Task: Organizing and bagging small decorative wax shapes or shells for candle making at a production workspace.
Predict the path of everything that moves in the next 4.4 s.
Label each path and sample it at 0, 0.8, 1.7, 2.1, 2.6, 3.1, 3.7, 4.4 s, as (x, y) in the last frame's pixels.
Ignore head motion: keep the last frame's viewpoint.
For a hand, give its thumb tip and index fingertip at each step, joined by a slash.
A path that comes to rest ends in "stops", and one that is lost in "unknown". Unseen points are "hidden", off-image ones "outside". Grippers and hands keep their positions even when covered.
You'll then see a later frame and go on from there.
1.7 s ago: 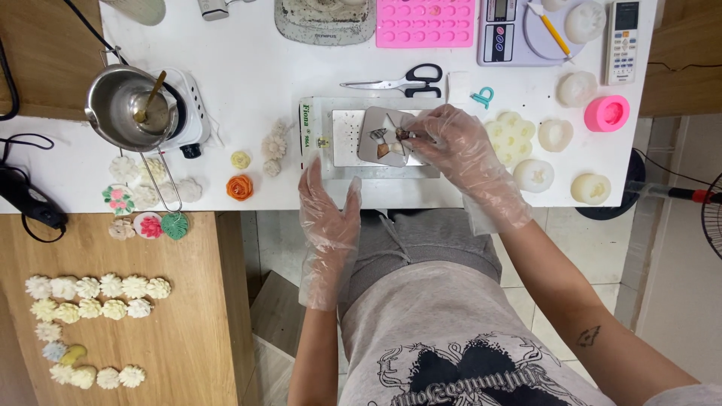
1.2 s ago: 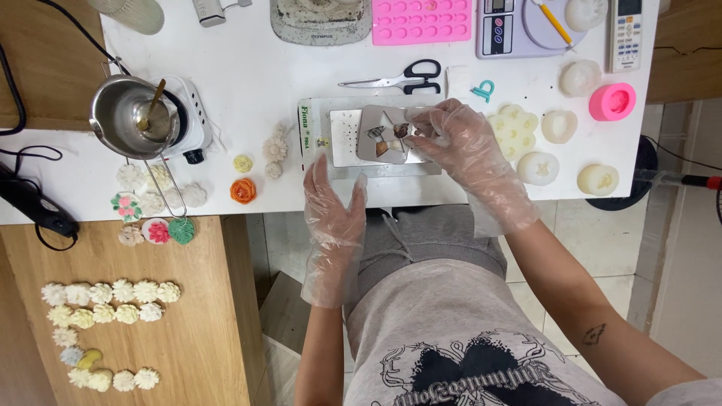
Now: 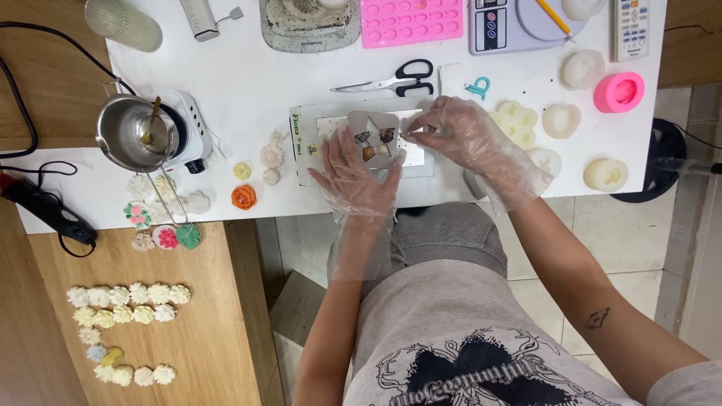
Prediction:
small dark brown seashell: (387, 134) (384, 147) (382, 148) (383, 151) (383, 149) (380, 143) stops
left hand: (403, 160)/(345, 126) (381, 173)/(343, 134) (380, 176)/(342, 134) (377, 181)/(342, 136) (383, 174)/(343, 134) (397, 168)/(336, 136) (391, 158)/(336, 133) (391, 158)/(337, 133)
right hand: (409, 142)/(408, 129) (416, 138)/(419, 123) (399, 121)/(404, 115) (415, 119)/(417, 107) (411, 130)/(405, 116) (396, 147)/(395, 132) (393, 150)/(385, 136) (389, 148)/(390, 133)

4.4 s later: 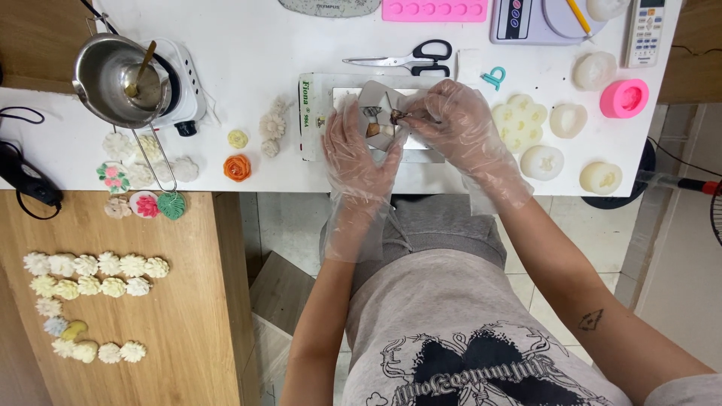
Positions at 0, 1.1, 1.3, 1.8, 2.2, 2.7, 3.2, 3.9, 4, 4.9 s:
left hand: (403, 137)/(350, 102) (405, 145)/(358, 106) (404, 147)/(358, 108) (408, 142)/(358, 106) (407, 143)/(359, 109) (403, 145)/(362, 107) (401, 148)/(359, 107) (401, 148)/(371, 123) (398, 148)/(361, 123) (400, 151)/(358, 117)
right hand: (405, 124)/(408, 108) (413, 121)/(416, 97) (416, 121)/(417, 98) (417, 119)/(420, 101) (414, 124)/(413, 103) (414, 126)/(409, 108) (412, 128)/(419, 112) (409, 126)/(415, 108) (409, 127)/(419, 108) (409, 129)/(423, 109)

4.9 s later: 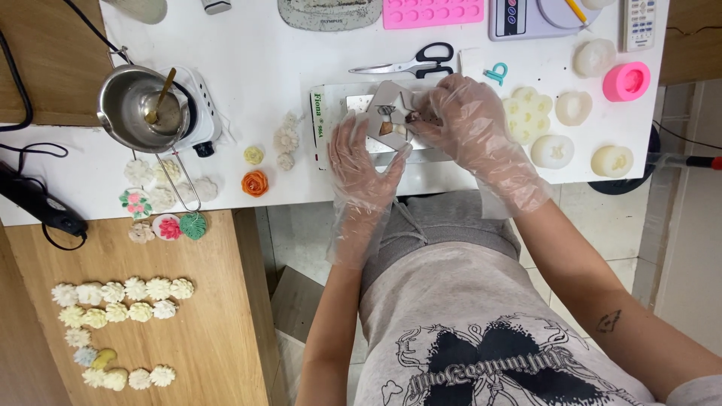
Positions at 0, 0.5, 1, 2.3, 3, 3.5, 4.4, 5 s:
small dark brown seashell: (411, 116) (408, 117) (409, 116) (437, 118) (391, 170) (263, 224) hidden hidden
left hand: (406, 149)/(363, 120) (406, 147)/(362, 119) (406, 151)/(365, 120) (418, 141)/(407, 111) (341, 161)/(392, 114) (166, 253)/(236, 158) outside outside
right hand: (414, 127)/(426, 106) (417, 127)/(431, 115) (415, 125)/(419, 107) (449, 122)/(437, 123) (421, 184)/(415, 155) (323, 219)/(315, 182) (359, 209)/(349, 219) outside

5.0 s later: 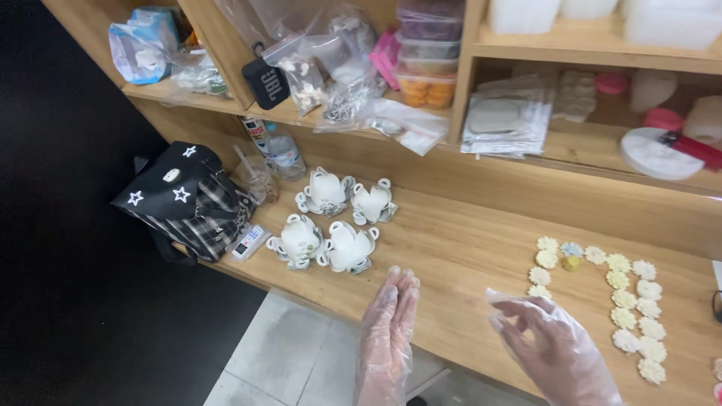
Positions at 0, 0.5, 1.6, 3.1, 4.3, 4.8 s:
small dark brown seashell: hidden (283, 337) (298, 307) hidden hidden hidden
clear zip bag of seashells: (302, 79) (285, 63) (419, 232) outside outside outside
left hand: (391, 294)/(396, 274) (269, 327)/(283, 314) (258, 308)/(308, 283) outside outside outside
right hand: (495, 324)/(495, 295) (212, 90)/(239, 60) (311, 267)/(336, 188) unknown

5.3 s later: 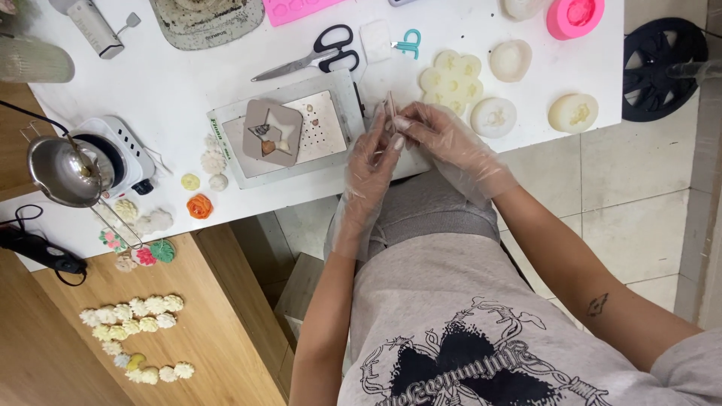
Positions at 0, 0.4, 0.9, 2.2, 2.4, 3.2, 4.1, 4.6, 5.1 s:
left hand: (401, 143)/(383, 110) (398, 140)/(382, 111) (395, 142)/(386, 115) (394, 137)/(389, 140) (392, 134)/(389, 140) (383, 134)/(384, 141) (383, 148)/(377, 156) (381, 144)/(381, 137) (379, 159)/(370, 125)
right hand: (399, 124)/(394, 127) (398, 124)/(394, 131) (397, 131)/(402, 125) (391, 127)/(389, 123) (393, 123)/(389, 120) (394, 121)/(390, 115) (413, 124)/(420, 118) (401, 137)/(405, 121) (405, 136)/(404, 124)

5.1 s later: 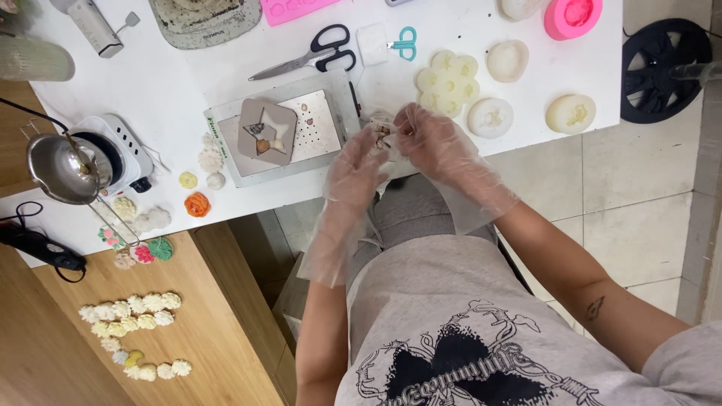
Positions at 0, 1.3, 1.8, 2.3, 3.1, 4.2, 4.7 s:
clear zip bag of seashells: (381, 135) (389, 104) (331, 52) (320, 66) (236, 92) (164, 120) (176, 112)
left hand: (377, 160)/(368, 126) (317, 151)/(406, 66) (274, 67)/outside (265, 109)/outside (121, 141)/(162, 45) (76, 186)/(115, 51) (109, 196)/(105, 57)
right hand: (403, 138)/(402, 126) (463, 73)/(451, 75) (420, 74)/(438, 28) (434, 83)/(441, 27) (315, 101)/(270, 50) (203, 137)/(217, 90) (216, 111)/(199, 82)

